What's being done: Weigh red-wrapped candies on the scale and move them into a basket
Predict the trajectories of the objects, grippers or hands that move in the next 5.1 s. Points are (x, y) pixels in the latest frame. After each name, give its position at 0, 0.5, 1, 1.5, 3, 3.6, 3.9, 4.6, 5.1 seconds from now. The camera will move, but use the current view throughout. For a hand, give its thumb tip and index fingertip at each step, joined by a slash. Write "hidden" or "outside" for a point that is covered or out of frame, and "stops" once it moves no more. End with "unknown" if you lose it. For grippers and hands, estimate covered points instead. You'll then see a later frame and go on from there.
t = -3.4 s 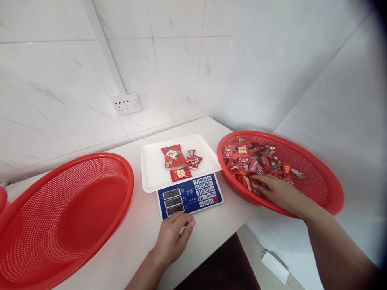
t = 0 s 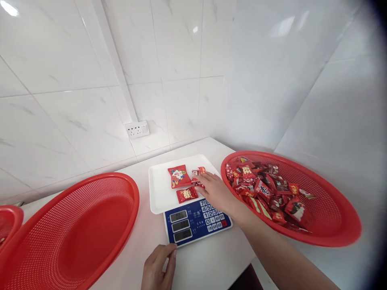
right hand: (199, 187)/(195, 178) (201, 174)/(198, 167) (201, 178)/(196, 171) (206, 181)/(199, 176) (183, 192)/(180, 182) (187, 182)/(188, 172) (188, 178)/(189, 169) (187, 181)/(189, 172) (201, 197)/(197, 189)

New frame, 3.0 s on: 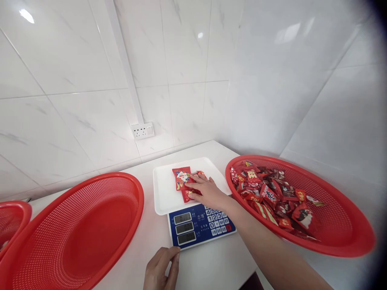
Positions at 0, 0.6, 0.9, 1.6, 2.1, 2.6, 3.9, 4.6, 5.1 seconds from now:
red plastic basket: (76, 234) (76, 234) (76, 234) (76, 234) (76, 234) (76, 234) (93, 198) (86, 235) (86, 235)
red plastic basket: (12, 223) (12, 223) (12, 223) (12, 223) (12, 223) (12, 223) (12, 223) outside outside
left hand: (177, 256)/(181, 253) (177, 255)/(181, 253) (177, 256)/(181, 253) (176, 256)/(181, 253) (176, 255)/(180, 252) (180, 256)/(184, 251) (73, 236)/(60, 228) (32, 250)/outside (113, 220)/(110, 209)
right hand: (188, 194)/(185, 185) (193, 185)/(193, 174) (193, 181)/(194, 172) (192, 183)/(194, 175) (207, 200)/(202, 191) (210, 281)/(216, 289) (214, 276)/(204, 271) (211, 274)/(203, 270) (211, 274)/(204, 271)

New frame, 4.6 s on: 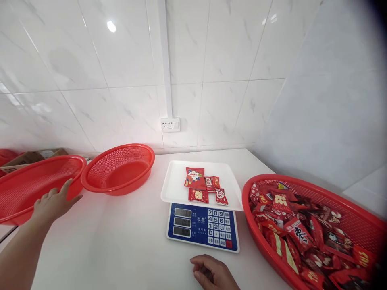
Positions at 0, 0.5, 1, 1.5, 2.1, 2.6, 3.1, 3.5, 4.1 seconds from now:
large red cartoon candy packet: (195, 177) (195, 177) (195, 177) (194, 175) (101, 203) stops
red candy packet with gold characters: (198, 195) (198, 195) (198, 195) (198, 195) (196, 194) (180, 189) (129, 202) hidden hidden
small red candy with white label: (209, 183) (209, 183) (209, 183) (209, 183) (209, 183) (209, 183) (193, 183) (181, 183) hidden
small red and white candy: (221, 197) (221, 197) (221, 197) (221, 197) (221, 197) (221, 197) (221, 197) (221, 197) (203, 189)
small red and yellow candy: (216, 182) (216, 182) (216, 182) (216, 182) (216, 182) (216, 182) (202, 187) (190, 191) hidden
left hand: (83, 188)/(68, 179) (129, 189)/(129, 181) (167, 194)/(170, 186) (198, 173)/(197, 166) (144, 179)/(146, 168) (180, 187)/(182, 184) (154, 181)/(153, 183) (188, 187)/(191, 181) (152, 187)/(156, 176)
right hand: (194, 271)/(188, 264) (194, 271)/(189, 265) (193, 258)/(190, 256) (195, 267)/(190, 260) (200, 199)/(194, 189) (184, 195)/(182, 180) (206, 185)/(198, 182) (182, 192)/(180, 173) (205, 192)/(200, 181)

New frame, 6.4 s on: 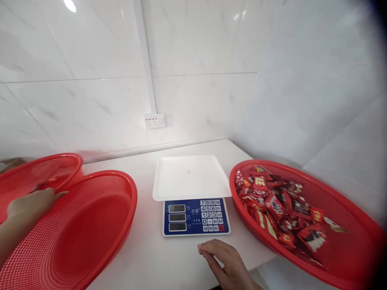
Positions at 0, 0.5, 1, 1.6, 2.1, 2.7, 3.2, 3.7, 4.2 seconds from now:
small red candy with gold label: hidden hidden hidden hidden (246, 160) (186, 172) (184, 174) stops
right hand: (205, 253)/(197, 251) (272, 212)/(263, 191) (268, 183)/(265, 173) (249, 182)/(248, 167) (237, 167)/(240, 160) (187, 166)/(192, 162) (194, 166)/(199, 159) (202, 167)/(202, 160) (248, 198)/(245, 186)

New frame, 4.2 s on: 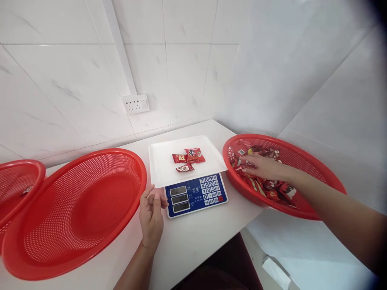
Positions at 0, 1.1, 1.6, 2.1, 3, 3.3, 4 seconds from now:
small clear-wrapped red candy: hidden (252, 162) (252, 163) (200, 167) stops
left hand: (158, 194)/(155, 186) (165, 194)/(164, 189) (167, 195)/(166, 190) (165, 195)/(167, 190) (166, 196)/(169, 192) (166, 197)/(169, 192) (181, 189)/(182, 186)
right hand: (241, 169)/(237, 159) (250, 165)/(245, 163) (249, 170)/(243, 165) (212, 161)/(204, 153) (218, 166)/(208, 158) (226, 199)/(217, 196) (203, 227)/(197, 228)

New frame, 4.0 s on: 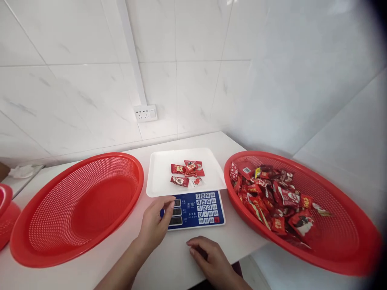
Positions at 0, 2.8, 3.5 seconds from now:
oblong red and white candy: (180, 180) (181, 183) (147, 169)
left hand: (172, 203)/(175, 199) (186, 185)/(183, 171) (148, 170)/(151, 172)

